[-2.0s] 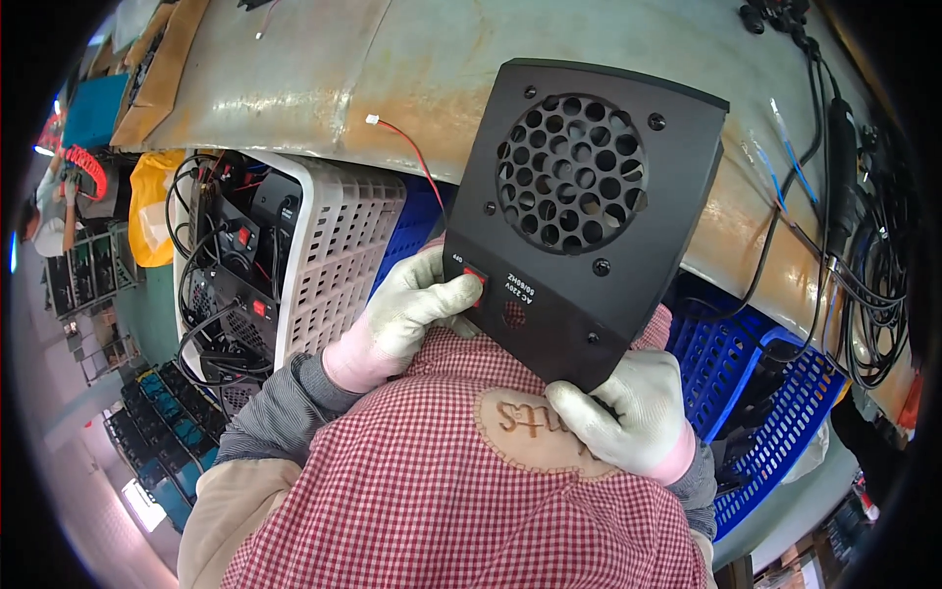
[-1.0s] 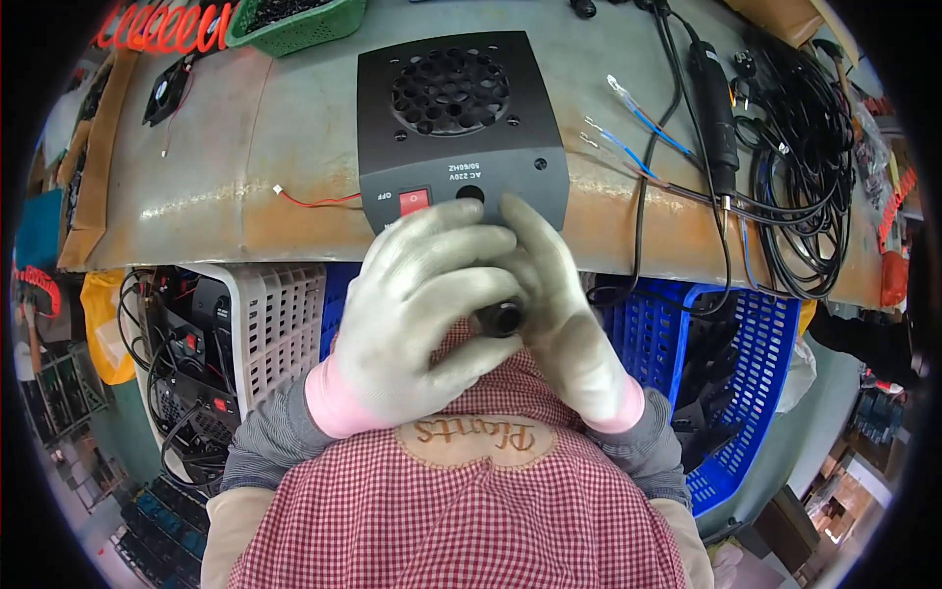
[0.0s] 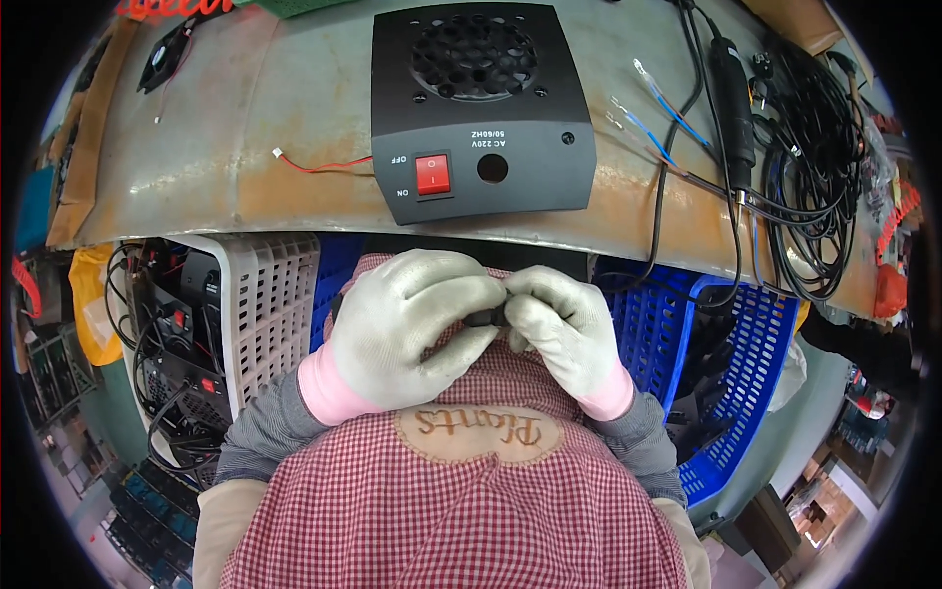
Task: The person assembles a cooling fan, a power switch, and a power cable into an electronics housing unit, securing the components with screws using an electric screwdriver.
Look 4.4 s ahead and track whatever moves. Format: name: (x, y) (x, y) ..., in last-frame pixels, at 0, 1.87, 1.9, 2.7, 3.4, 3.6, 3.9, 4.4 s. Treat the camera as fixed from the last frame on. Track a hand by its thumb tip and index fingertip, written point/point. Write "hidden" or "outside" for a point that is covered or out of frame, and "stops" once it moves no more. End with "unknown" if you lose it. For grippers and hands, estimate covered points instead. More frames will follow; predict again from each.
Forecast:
black housing panel with fan grille and red switch: (480, 110) (480, 110) (480, 110) (480, 110) (445, 89) (426, 90) (406, 95) (402, 99)
black plastic cable gland: (487, 314) (470, 329) (468, 328) (467, 323) (415, 187) (394, 190) (370, 199) (347, 203)
black plastic lock nut: hidden (496, 319) (494, 318) (497, 320) (601, 197) (570, 141) (458, 117) hidden
left hand: (475, 329)/(490, 288) (470, 342)/(481, 309) (470, 343)/(480, 309) (469, 344)/(475, 307) (408, 211)/(399, 165) (406, 219)/(378, 169) (383, 223)/(354, 173) (356, 226)/(326, 180)
right hand: (497, 320)/(486, 285) (499, 316)/(481, 323) (497, 319)/(481, 318) (501, 331)/(495, 298) (648, 213)/(575, 160) (618, 137)/(534, 128) (496, 92)/(440, 126) (389, 213)/(380, 158)

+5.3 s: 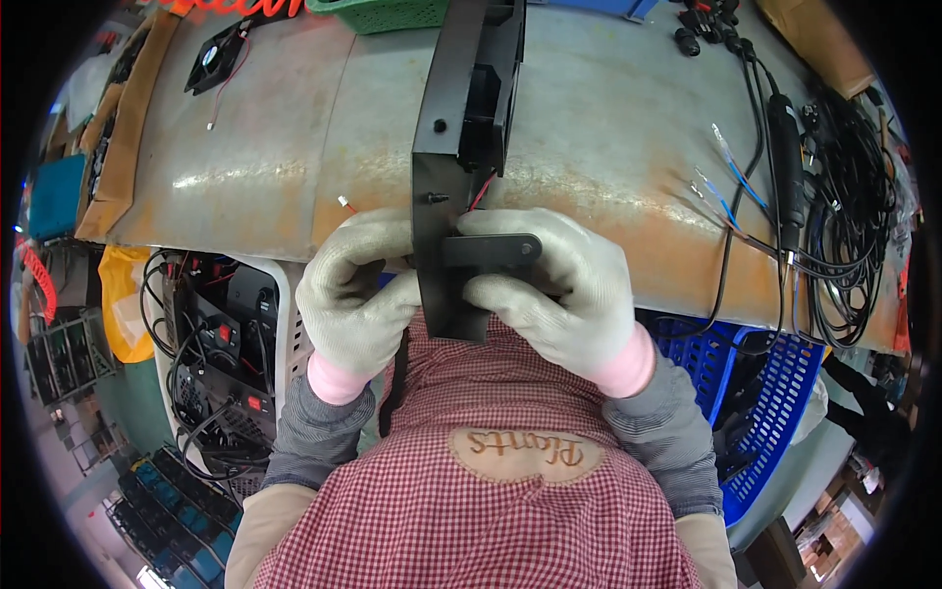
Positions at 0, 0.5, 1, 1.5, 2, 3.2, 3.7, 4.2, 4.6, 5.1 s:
black housing panel with fan grille and red switch: (462, 156) (459, 153) (452, 153) (438, 150) (446, 146) (442, 148) (452, 150) (466, 143) (475, 143) (503, 138)
black plastic cable gland: (403, 265) (398, 259) hidden hidden hidden hidden hidden (412, 251) (422, 249) (442, 249)
left hand: (442, 279)/(418, 232) (435, 278)/(402, 219) (422, 260)/(400, 217) (420, 262)/(395, 222) (421, 260)/(398, 218) (432, 265)/(401, 214) (437, 268)/(403, 212) (442, 272)/(427, 212) (437, 273)/(454, 241) (444, 275)/(449, 239)
right hand: (482, 290)/(479, 232) (468, 273)/(477, 220) (463, 277)/(476, 226) (468, 272)/(469, 224) (464, 275)/(479, 215) (468, 268)/(469, 222) (466, 266)/(468, 215) (470, 269)/(472, 219) (455, 276)/(472, 234) (475, 284)/(493, 255)

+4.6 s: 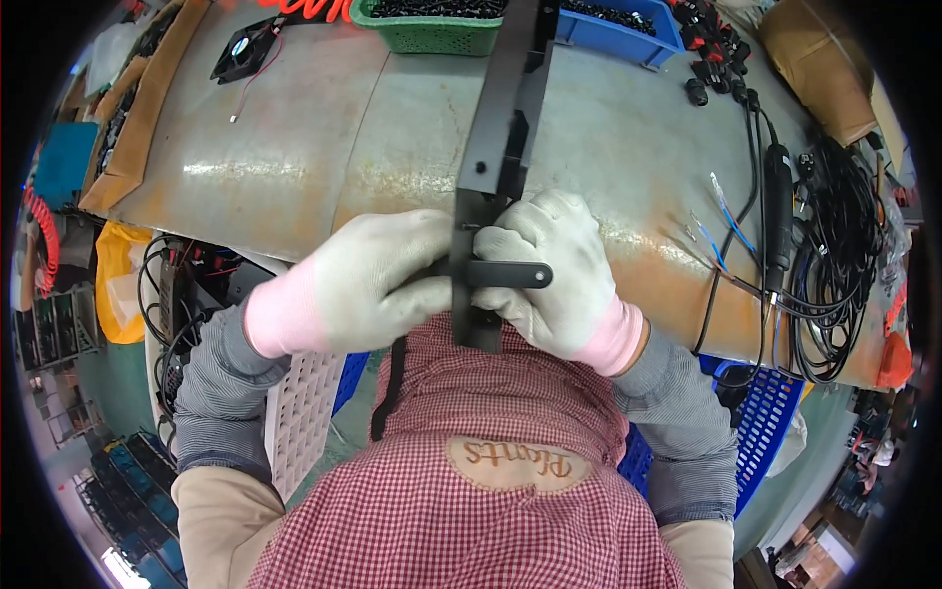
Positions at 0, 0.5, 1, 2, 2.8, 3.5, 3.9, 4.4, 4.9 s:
black housing panel with fan grille and red switch: (497, 174) (524, 173) (569, 230) (593, 231) (583, 230) (582, 204) (591, 233) (573, 237) (580, 191)
black plastic cable gland: (440, 268) (460, 270) (498, 306) (530, 314) (522, 305) (524, 315) (558, 283) (538, 273) (573, 280)
black power cable with plug: (814, 306) (814, 306) (814, 306) (814, 306) (814, 306) (814, 306) (814, 306) (814, 306) (884, 278)
left hand: (453, 292)/(470, 263) (460, 294)/(466, 261) (497, 331)/(496, 299) (525, 341)/(517, 299) (521, 322)/(511, 287) (544, 354)/(514, 282) (782, 236)/(814, 212) (887, 200)/(894, 192) unknown
right hand: (470, 296)/(489, 260) (487, 305)/(506, 280) (520, 298)/(508, 290) (526, 382)/(540, 320) (548, 375)/(532, 307) (520, 346)/(541, 300) (572, 319)/(566, 275) (548, 307)/(549, 254) (562, 309)/(551, 266)

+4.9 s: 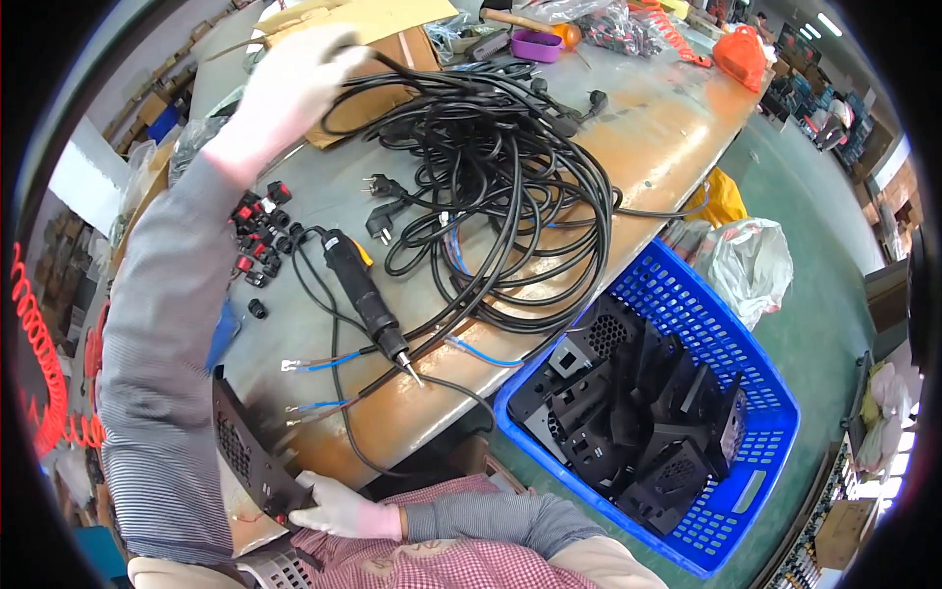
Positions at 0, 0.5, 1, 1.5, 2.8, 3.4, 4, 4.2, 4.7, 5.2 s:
black housing panel with fan grille and red switch: (250, 459) (261, 454) (272, 447) (273, 442) (278, 432) (277, 439) (275, 445) (278, 442) (273, 447) (266, 452)
black plastic cable gland: (284, 500) (295, 491) (308, 475) (315, 476) (310, 484) (305, 486) (301, 491) (305, 488) (295, 496) (286, 497)
black power cable with plug: (478, 125) (104, 502) (241, 571) (222, 580) (217, 582) outside outside outside (230, 588) (223, 579)
right hand: (294, 517)/(287, 496) (306, 505)/(291, 485) (319, 493)/(303, 461) (327, 493)/(314, 460) (320, 501)/(316, 472) (320, 506)/(316, 485) (317, 507)/(307, 487) (321, 511)/(312, 491) (314, 516)/(296, 487) (316, 517)/(275, 478)

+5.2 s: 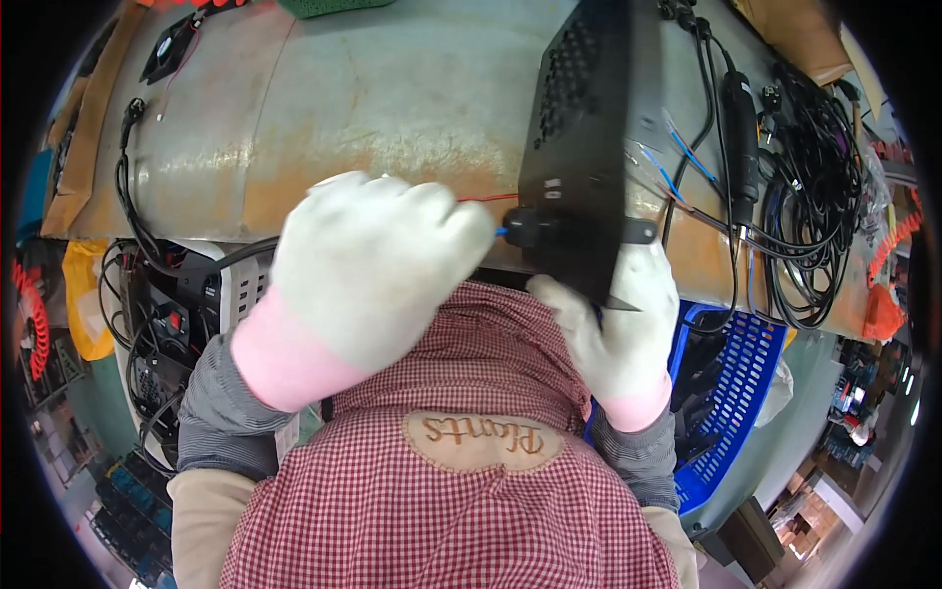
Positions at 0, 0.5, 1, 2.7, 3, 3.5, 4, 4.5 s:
black housing panel with fan grille and red switch: (586, 153) (602, 138) (576, 153) (551, 149) (552, 146) (561, 145) (561, 146) (555, 150)
black plastic cable gland: (527, 227) (551, 218) (509, 232) (491, 241) (490, 245) (494, 246) (502, 252) (504, 251)
black power cable with plug: (165, 265) (167, 273) (193, 251) (217, 244) (206, 245) (194, 246) (193, 249) (164, 213)
left hand: (440, 242)/(442, 231) (389, 259)/(380, 222) (458, 262)/(476, 214) (502, 270)/(476, 200) (486, 268)/(481, 204) (499, 271)/(484, 215) (480, 264)/(458, 232) (509, 273)/(480, 257)
right hand: (543, 286)/(566, 196) (544, 265)/(582, 195) (491, 305)/(529, 230) (539, 271)/(537, 234) (534, 267)/(536, 226) (541, 272)/(541, 231) (519, 273)/(545, 242) (516, 272)/(528, 243)

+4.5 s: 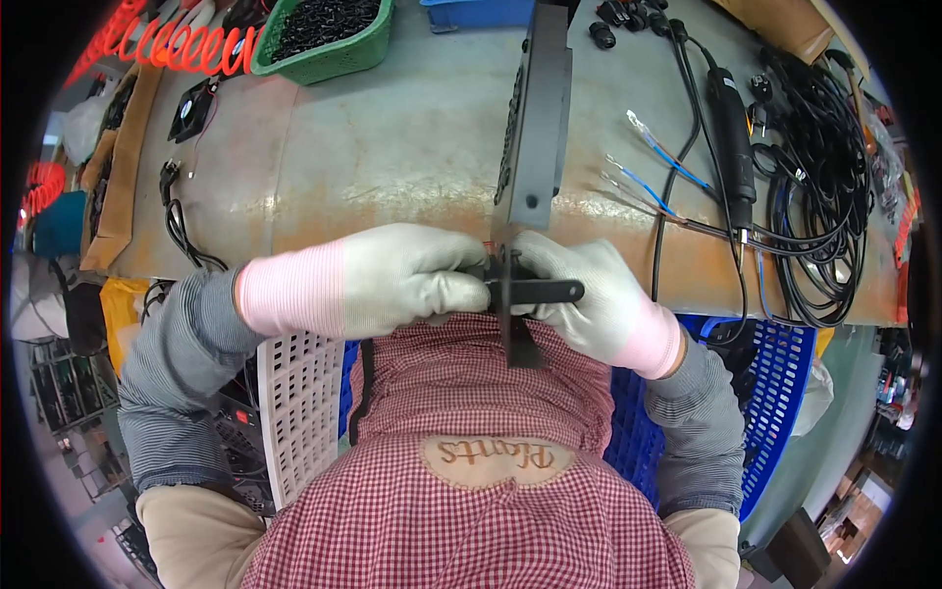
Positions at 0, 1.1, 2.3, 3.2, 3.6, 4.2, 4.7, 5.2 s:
black housing panel with fan grille and red switch: (528, 186) (548, 193) (537, 170) (534, 164) (541, 191) (506, 146) (514, 138) (519, 154)
black plastic cable gland: (490, 283) hidden (501, 263) (494, 259) (496, 269) (477, 254) (484, 247) (501, 250)
black power cable with plug: (203, 261) (235, 282) (261, 297) (174, 202) (228, 250) (226, 296) stops
left hand: (490, 302)/(474, 290) (468, 290)/(462, 271) (508, 283)/(476, 287) (501, 278)/(478, 267) (470, 297)/(470, 268) (482, 282)/(464, 245) (452, 266)/(454, 250) (481, 267)/(466, 245)
right hand: (504, 301)/(514, 274) (504, 277)/(509, 288) (515, 265)/(513, 275) (522, 266)/(519, 267) (510, 259)/(528, 284) (540, 277)/(534, 251) (499, 299)/(521, 283) (517, 278)/(532, 259)

